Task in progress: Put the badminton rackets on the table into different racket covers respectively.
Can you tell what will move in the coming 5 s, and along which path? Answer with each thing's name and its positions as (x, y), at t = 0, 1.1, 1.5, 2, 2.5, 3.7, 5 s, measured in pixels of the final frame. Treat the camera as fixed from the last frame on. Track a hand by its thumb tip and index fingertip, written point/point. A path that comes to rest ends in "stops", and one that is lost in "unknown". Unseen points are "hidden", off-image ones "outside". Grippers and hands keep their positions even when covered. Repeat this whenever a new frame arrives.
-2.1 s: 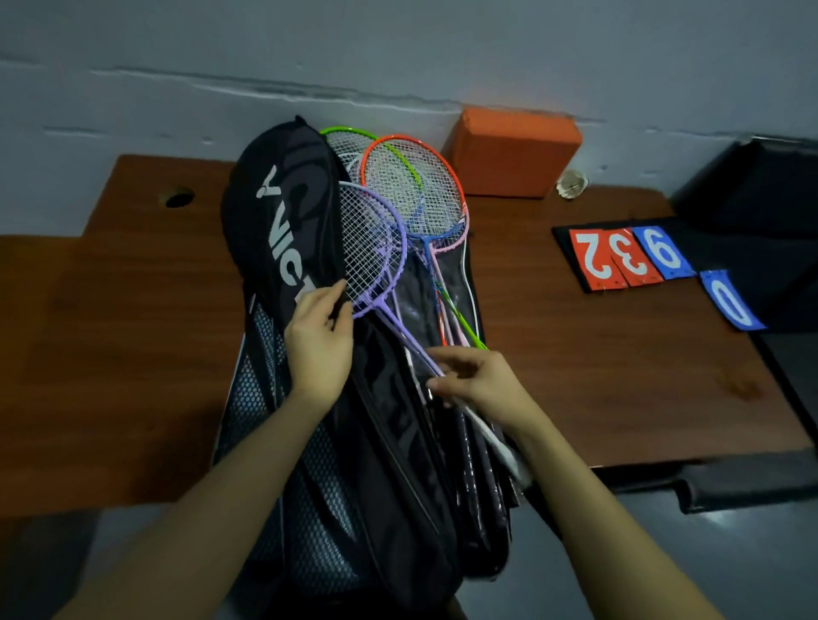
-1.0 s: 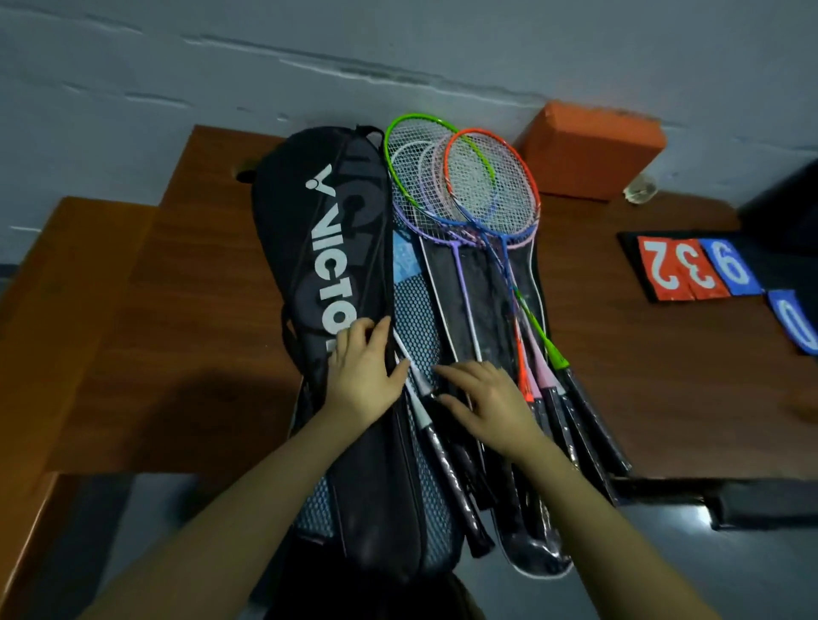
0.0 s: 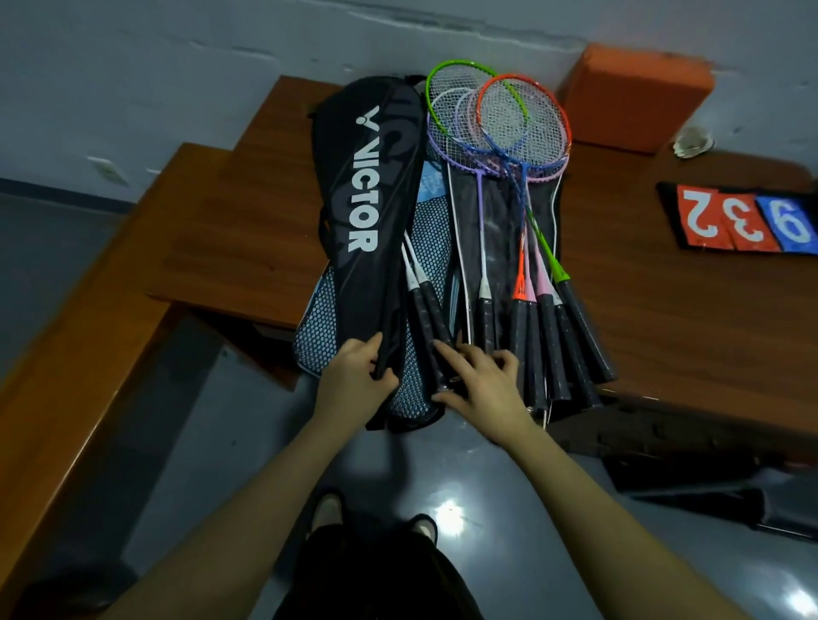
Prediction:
black Victor racket cover: (367, 236) (341, 232) (341, 232) (356, 233) (401, 232) (370, 167) (338, 178)
pair of purple badminton rackets: (409, 252) (389, 256) hidden hidden hidden hidden (338, 124)
left hand: (388, 369)/(380, 328) (373, 354)/(367, 315) (364, 343)/(360, 312) (366, 345)/(372, 329) (433, 351)/(438, 319) (399, 119)/(393, 107) (332, 121)/(315, 93)
right hand: (434, 393)/(440, 339) (382, 371)/(415, 328) (368, 376)/(373, 346) (407, 369)/(413, 344) (467, 361)/(477, 334) (403, 165)/(403, 149) (365, 124)/(364, 121)

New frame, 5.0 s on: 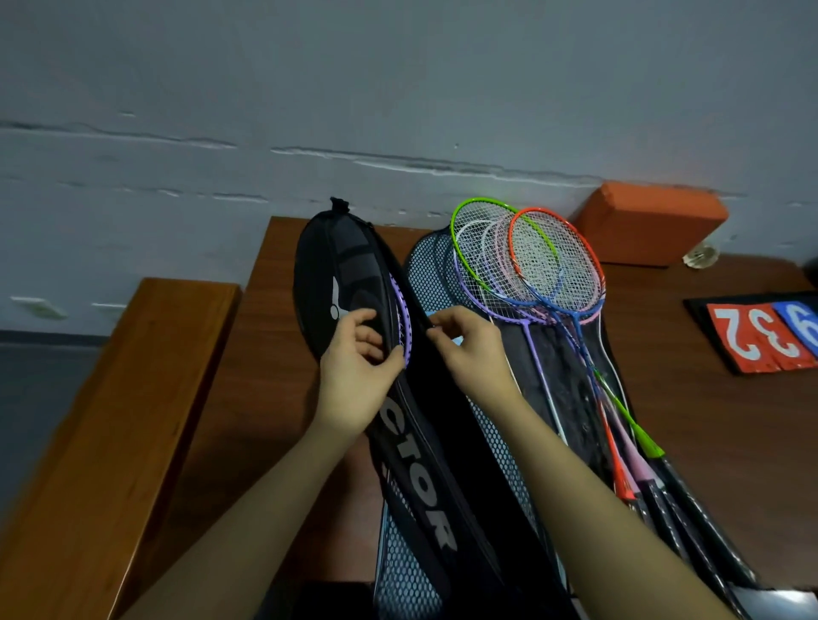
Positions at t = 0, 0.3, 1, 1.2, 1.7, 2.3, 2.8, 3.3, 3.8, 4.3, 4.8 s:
black Victor racket cover: (415, 409) (410, 403) (400, 402) (399, 399) (405, 402) (427, 410) (412, 396) (403, 388) (421, 414) (431, 444) (441, 449)
pair of purple badminton rackets: (404, 339) (400, 340) (409, 389) (407, 388) (415, 384) hidden hidden hidden hidden hidden hidden
left hand: (402, 344)/(374, 309) (385, 308)/(368, 278) (389, 343)/(381, 303) (390, 342)/(383, 303) (397, 338)/(391, 302) (421, 287)/(432, 272) (409, 264)/(408, 268) (433, 333)/(438, 330) (444, 333)/(443, 336) (471, 430)/(472, 427) (475, 413)/(476, 409)
right hand: (432, 331)/(430, 326) (427, 334)/(424, 330) (370, 244)/(366, 229) (377, 234)/(373, 236) (409, 260)/(406, 257) (452, 302)/(444, 303) (461, 347)/(454, 341) (456, 353)/(455, 351) (497, 420)/(493, 416) (496, 444)/(499, 442) (523, 461)/(526, 462)

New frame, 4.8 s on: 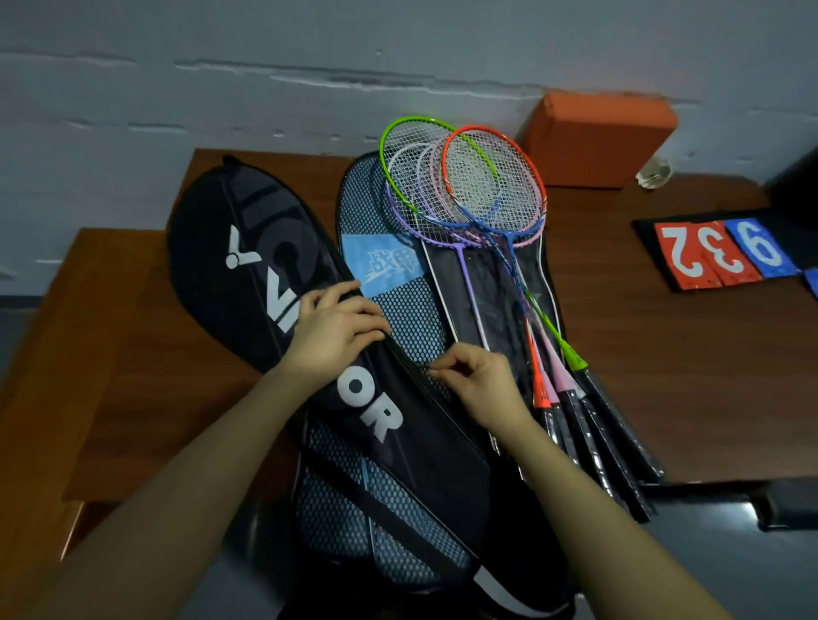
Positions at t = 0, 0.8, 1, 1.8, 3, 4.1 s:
black Victor racket cover: (348, 364) (357, 419) (358, 385) (350, 352) (334, 365) (291, 340)
left hand: (384, 327)/(388, 326) (416, 421)/(423, 404) (408, 368)/(417, 359) (500, 413)/(493, 407) (390, 438)/(346, 402) (259, 371)/(240, 334)
right hand: (433, 372)/(432, 373) (454, 438)/(456, 439) (493, 438)/(502, 445) (583, 477)/(583, 480) (428, 425)/(416, 377) (325, 388)/(332, 348)

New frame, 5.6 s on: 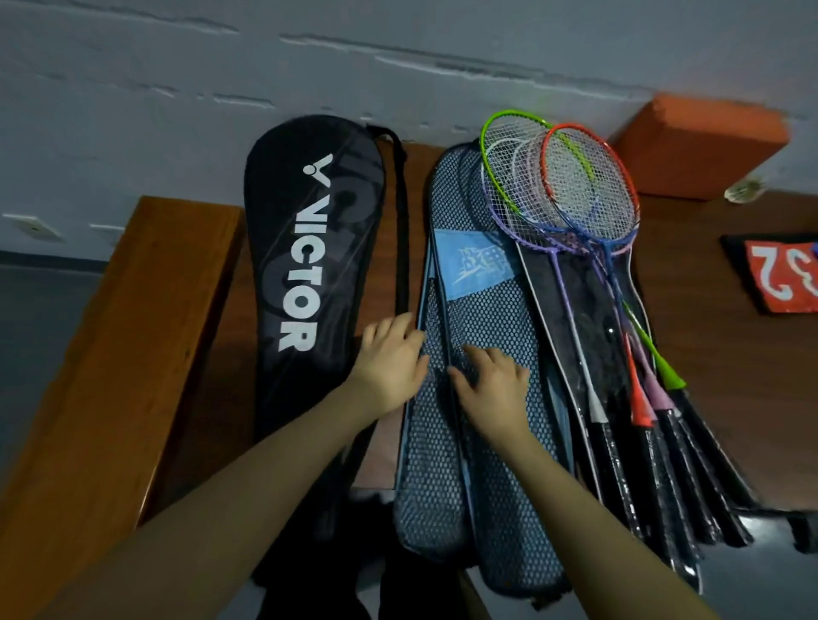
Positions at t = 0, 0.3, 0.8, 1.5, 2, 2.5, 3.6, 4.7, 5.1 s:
blue mesh racket cover: (492, 345) (494, 340) (508, 340) (496, 332) (430, 368) (448, 391) (466, 401) (456, 403) (500, 386)
left hand: (429, 349)/(423, 328) (448, 328)/(434, 322) (484, 283)/(463, 255) (459, 261)/(457, 212) (384, 339)/(364, 296) (467, 327)/(466, 303) (466, 326)/(465, 291) (443, 338)/(429, 275) (534, 336)/(513, 282)
right hand: (451, 366)/(465, 349) (440, 367)/(457, 343) (486, 337)/(480, 323) (466, 356)/(458, 338) (468, 370)/(491, 346) (472, 371)/(480, 331) (481, 364)/(492, 340) (513, 351)/(495, 317) (586, 349)/(582, 321)

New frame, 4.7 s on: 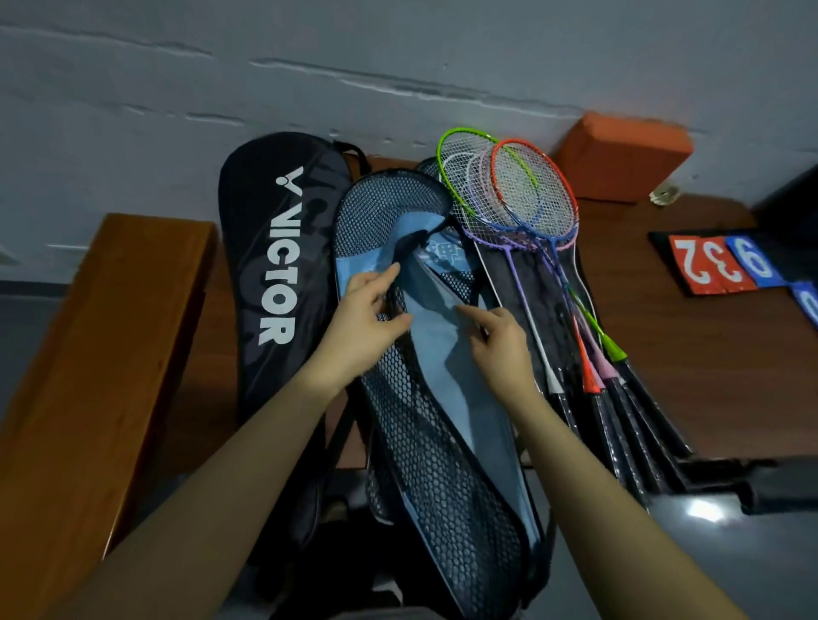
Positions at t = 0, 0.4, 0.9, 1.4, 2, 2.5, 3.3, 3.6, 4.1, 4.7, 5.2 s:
blue mesh racket cover: (428, 377) (469, 359) (499, 362) (496, 348) (490, 338) (501, 344) (490, 361) (477, 353) stops
pair of orange and green badminton rackets: (562, 281) (562, 281) (560, 280) (568, 277) (565, 277) (554, 298) (600, 305) (611, 343) (586, 366) (560, 346) (546, 337)
left hand: (412, 313)/(398, 260) (492, 313)/(471, 267) (514, 312)/(488, 270) (513, 306)/(494, 267) (502, 301)/(485, 263) (514, 301)/(495, 261) (513, 301)/(491, 263) (501, 292)/(476, 257) (488, 295)/(463, 261) stops
right hand: (475, 328)/(458, 299) (538, 325)/(533, 301) (571, 334)/(579, 336) (595, 315)/(590, 301) (584, 302)/(582, 278) (578, 328)/(570, 301) (621, 344)/(619, 316) (632, 385)/(631, 352) (605, 406)/(605, 377) (569, 367)/(574, 345) (550, 334)/(554, 312)

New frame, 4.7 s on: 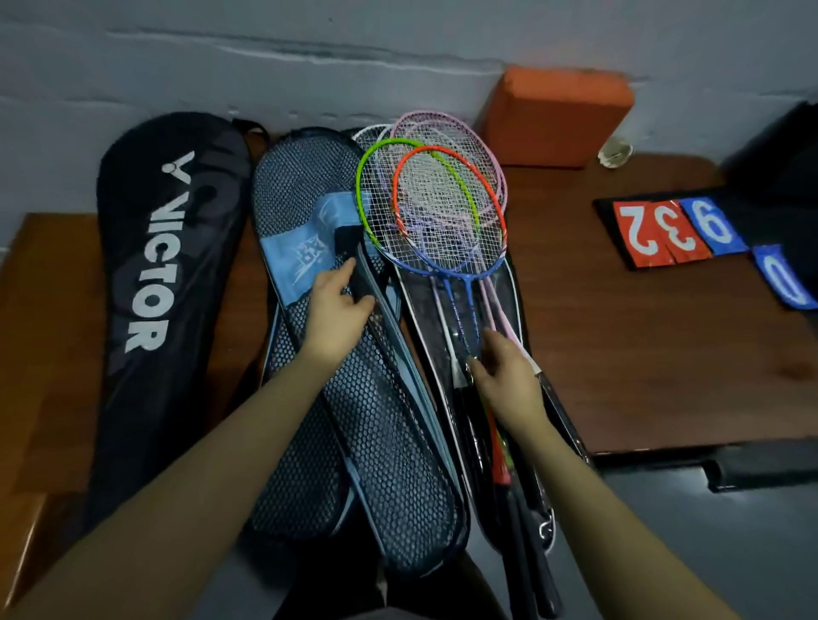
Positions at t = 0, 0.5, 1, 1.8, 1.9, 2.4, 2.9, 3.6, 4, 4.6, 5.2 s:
blue mesh racket cover: (360, 345) (358, 344) (361, 334) (344, 357) (342, 360) (330, 362) (311, 361) (304, 339) (306, 337) (307, 343) (324, 363)
pair of orange and green badminton rackets: (472, 335) (461, 324) (515, 336) (510, 412) (508, 417) (460, 423) (410, 413) (369, 332) (372, 337) (376, 368) (389, 387)
left hand: (370, 293)/(347, 254) (366, 290)/(342, 255) (372, 255)/(345, 224) (343, 277)/(328, 262) (337, 269)/(321, 254) (369, 318)/(353, 273) (341, 339)/(333, 302) (320, 324)/(319, 299) (310, 334)/(315, 309) (384, 510)/(363, 469) (368, 535)/(371, 509)
right hand: (470, 359)/(480, 335) (453, 323)/(461, 298) (508, 336)/(508, 310) (497, 415)/(493, 387) (498, 423)/(491, 391) (454, 435)/(449, 403) (404, 422)/(392, 393) (364, 337)/(361, 307) (369, 351)/(370, 318) (435, 519)/(431, 484) outside/(460, 544)

